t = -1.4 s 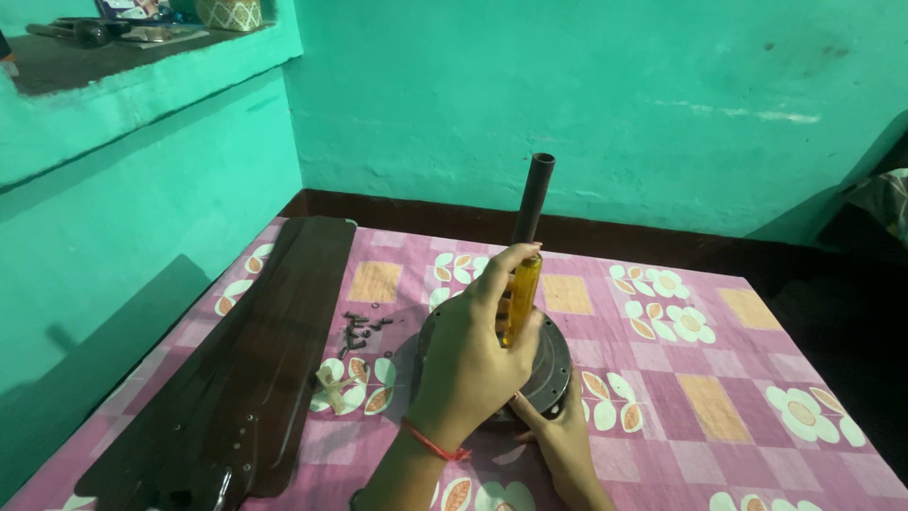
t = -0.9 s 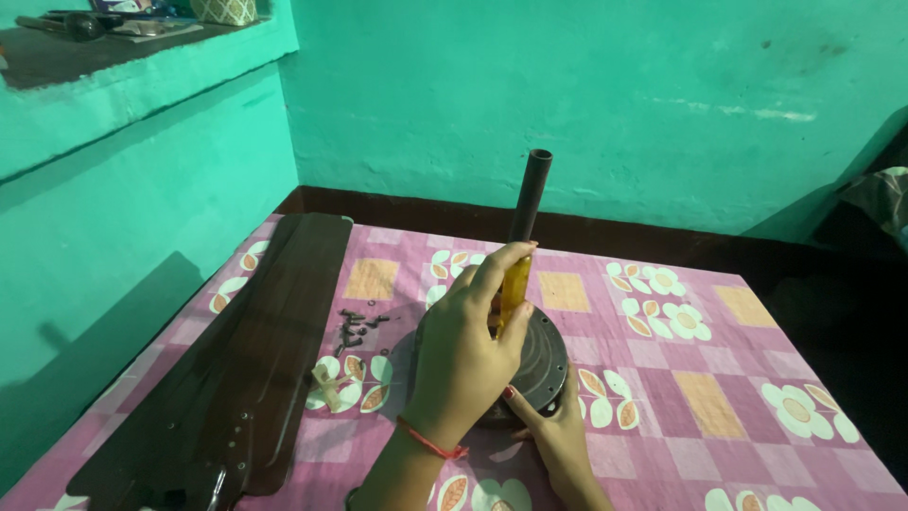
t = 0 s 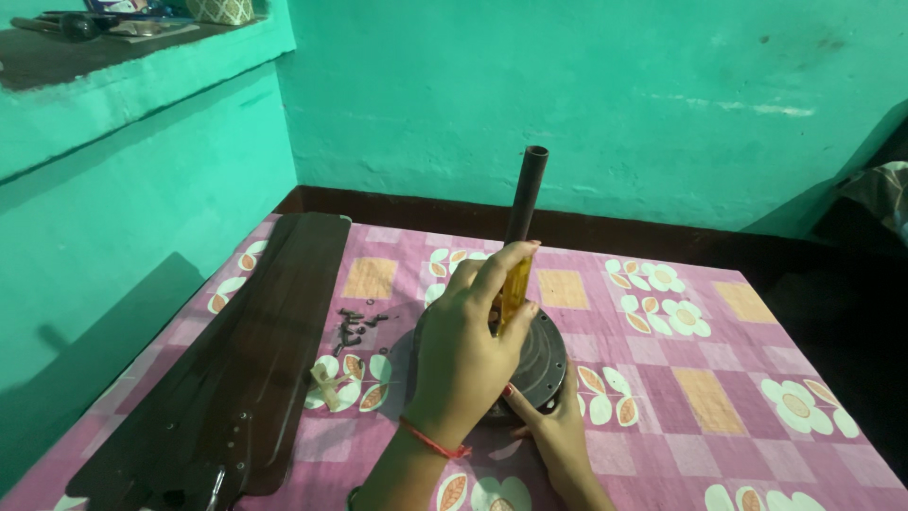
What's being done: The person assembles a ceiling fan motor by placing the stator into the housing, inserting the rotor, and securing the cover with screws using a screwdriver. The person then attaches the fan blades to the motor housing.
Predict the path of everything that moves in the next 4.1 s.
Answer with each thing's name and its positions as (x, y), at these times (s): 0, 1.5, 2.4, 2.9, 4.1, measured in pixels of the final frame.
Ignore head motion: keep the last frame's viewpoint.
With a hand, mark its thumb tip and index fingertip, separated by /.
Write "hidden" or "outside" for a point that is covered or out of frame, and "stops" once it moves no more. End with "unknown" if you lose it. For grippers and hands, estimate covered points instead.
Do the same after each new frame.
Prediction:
right hand: (507, 390)/(554, 351) (510, 391)/(558, 352) (509, 389)/(558, 353) (507, 397)/(553, 349) (497, 417)/(552, 343)

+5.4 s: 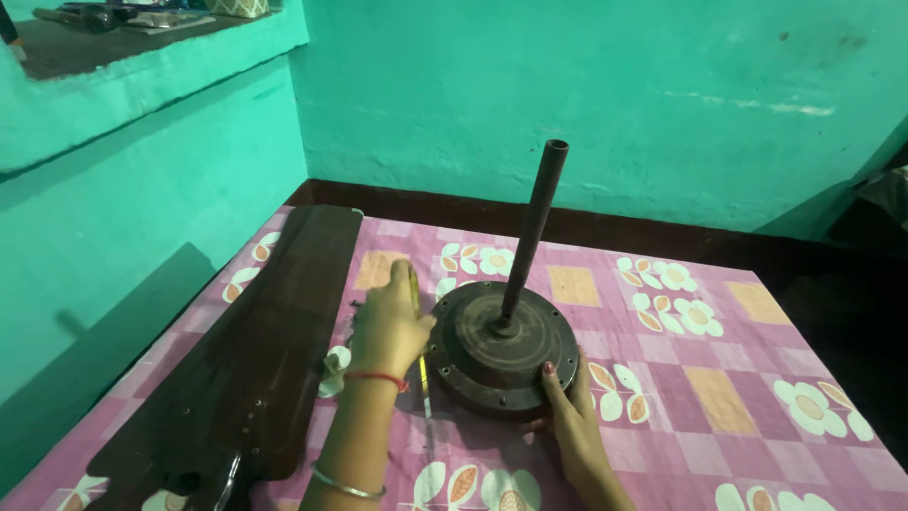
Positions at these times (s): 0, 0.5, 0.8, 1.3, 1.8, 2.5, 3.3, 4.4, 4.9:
yellow-handled screwdriver: (421, 355) (404, 409) (390, 373) stops
left hand: (433, 318)/(412, 275) (410, 340)/(410, 330) (434, 338)/(432, 346) (433, 320)/(424, 314) (437, 327)/(429, 321) (436, 344)/(425, 329) (448, 367)/(430, 344) (460, 373)/(433, 339) (453, 367)/(428, 335)
right hand: (548, 367)/(572, 345) (562, 367)/(570, 344) (563, 365)/(554, 362) (562, 373)/(555, 379) (567, 372)/(555, 374) (571, 371)/(557, 372) (565, 380)/(555, 384) (553, 382)/(547, 395) (556, 389)/(545, 393)

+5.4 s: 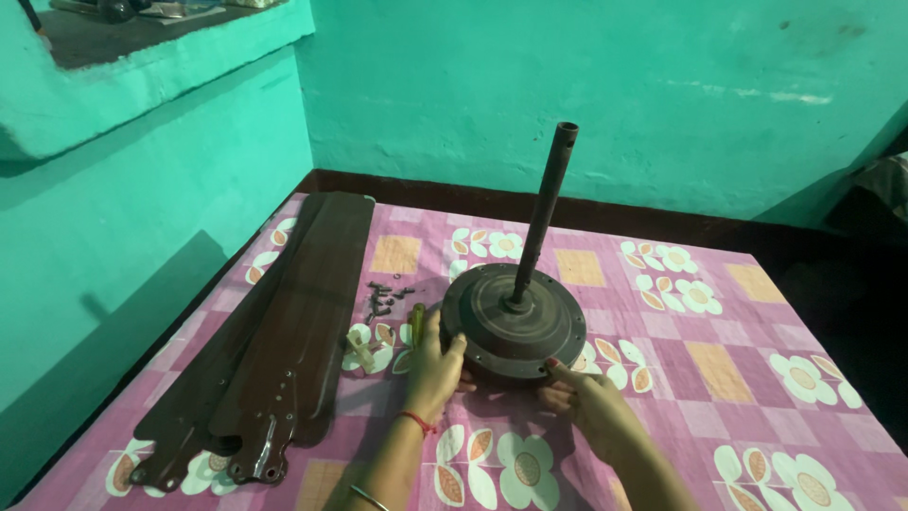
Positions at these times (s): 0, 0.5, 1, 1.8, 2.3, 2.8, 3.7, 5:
small metal washer: (397, 275) (397, 275) (397, 275) (393, 269) (447, 281) (523, 359) (525, 363) hidden
left hand: (464, 334)/(440, 305) (463, 330)/(441, 303) (367, 295)/(364, 290) (390, 268)/(387, 266) (444, 281)/(443, 277) (520, 360)/(517, 351) (519, 371)/(523, 360) (367, 269)/(367, 267)
right hand: (559, 365)/(547, 371) (556, 362)/(550, 373) (547, 319)/(562, 304) (501, 304)/(509, 286) (499, 302)/(513, 286) (536, 332)/(532, 305) (551, 343)/(575, 310) (503, 293)/(513, 266)

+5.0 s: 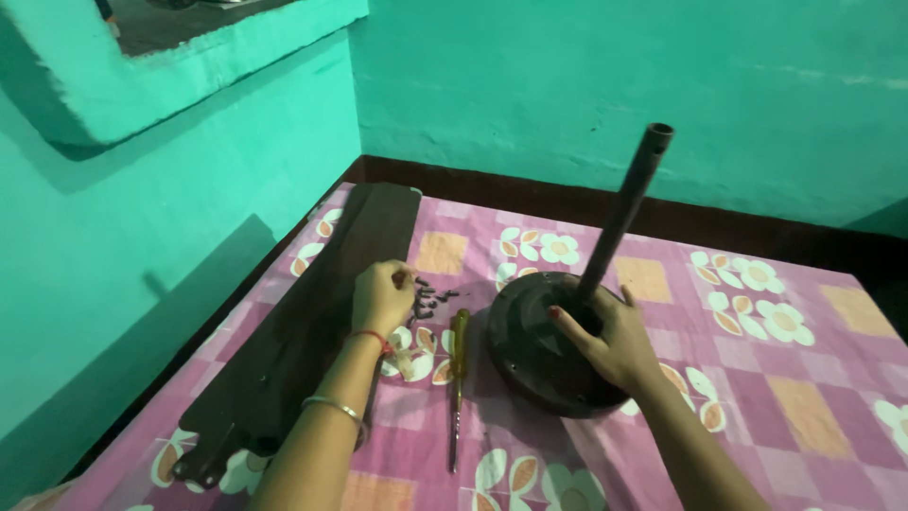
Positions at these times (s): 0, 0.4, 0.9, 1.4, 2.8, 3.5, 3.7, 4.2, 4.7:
yellow-handled screwdriver: (458, 375) (458, 375) (458, 375) (458, 375) (458, 375) (458, 375) (464, 372) (462, 371) (468, 337)
small dark screw: hidden (427, 291) (428, 281) (558, 340) (590, 400) (585, 399) stops
left hand: (412, 276)/(412, 274) (428, 285)/(416, 282) (432, 278)/(423, 283) (552, 345)/(554, 333) (588, 402)/(586, 388) (522, 346)/(510, 351) (480, 359)/(459, 354) (473, 371)/(459, 343) (476, 335)/(467, 332)
right hand: (560, 316)/(572, 284) (548, 319)/(554, 288) (550, 320)/(555, 290) (568, 345)/(595, 309) (606, 377)/(635, 336) (614, 387)/(625, 365) (598, 408)/(604, 385) (586, 408)/(584, 392) (583, 412)/(581, 394)

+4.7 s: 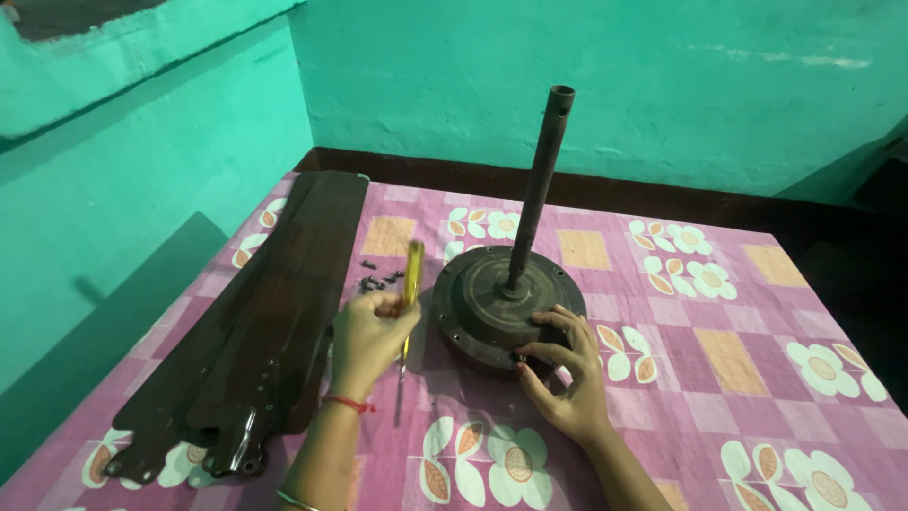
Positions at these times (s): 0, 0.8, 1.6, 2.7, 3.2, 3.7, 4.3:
yellow-handled screwdriver: (409, 309) (550, 252) (538, 251) (547, 251) (539, 251) (541, 250) (530, 251)
left hand: (417, 308)/(409, 306) (560, 283)/(551, 185) (566, 282)/(546, 180) (563, 266)/(549, 188) (563, 262)/(546, 184) (563, 258)/(550, 176) (549, 252)/(527, 175)

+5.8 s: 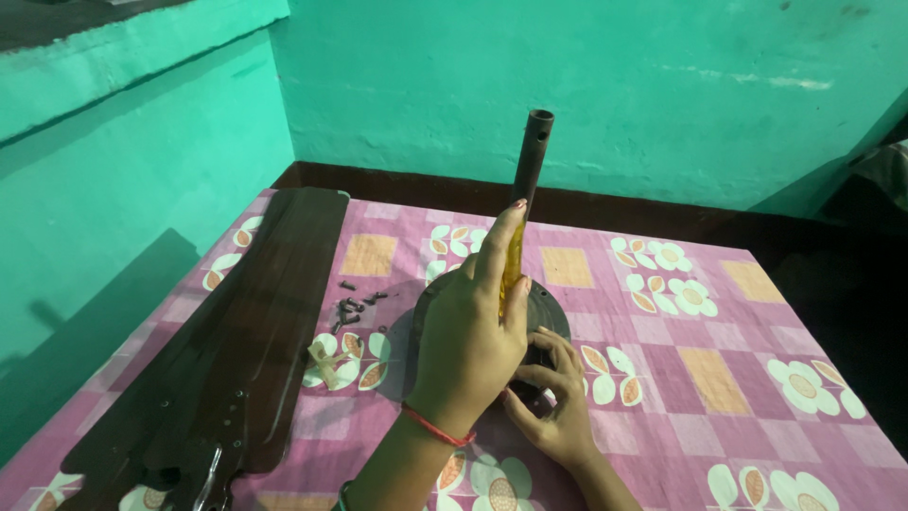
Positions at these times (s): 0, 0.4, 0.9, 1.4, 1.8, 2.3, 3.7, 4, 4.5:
yellow-handled screwdriver: (509, 277) (514, 277) (517, 277) (517, 279) (517, 279) (522, 292) (537, 290) stops
left hand: (526, 281)/(513, 205) (535, 284)/(516, 207) (537, 288)/(520, 207) (538, 295)/(522, 208) (540, 287)/(528, 206) (543, 299)/(533, 221) (569, 259)/(569, 213) (573, 272)/(578, 210) (562, 277)/(564, 207)

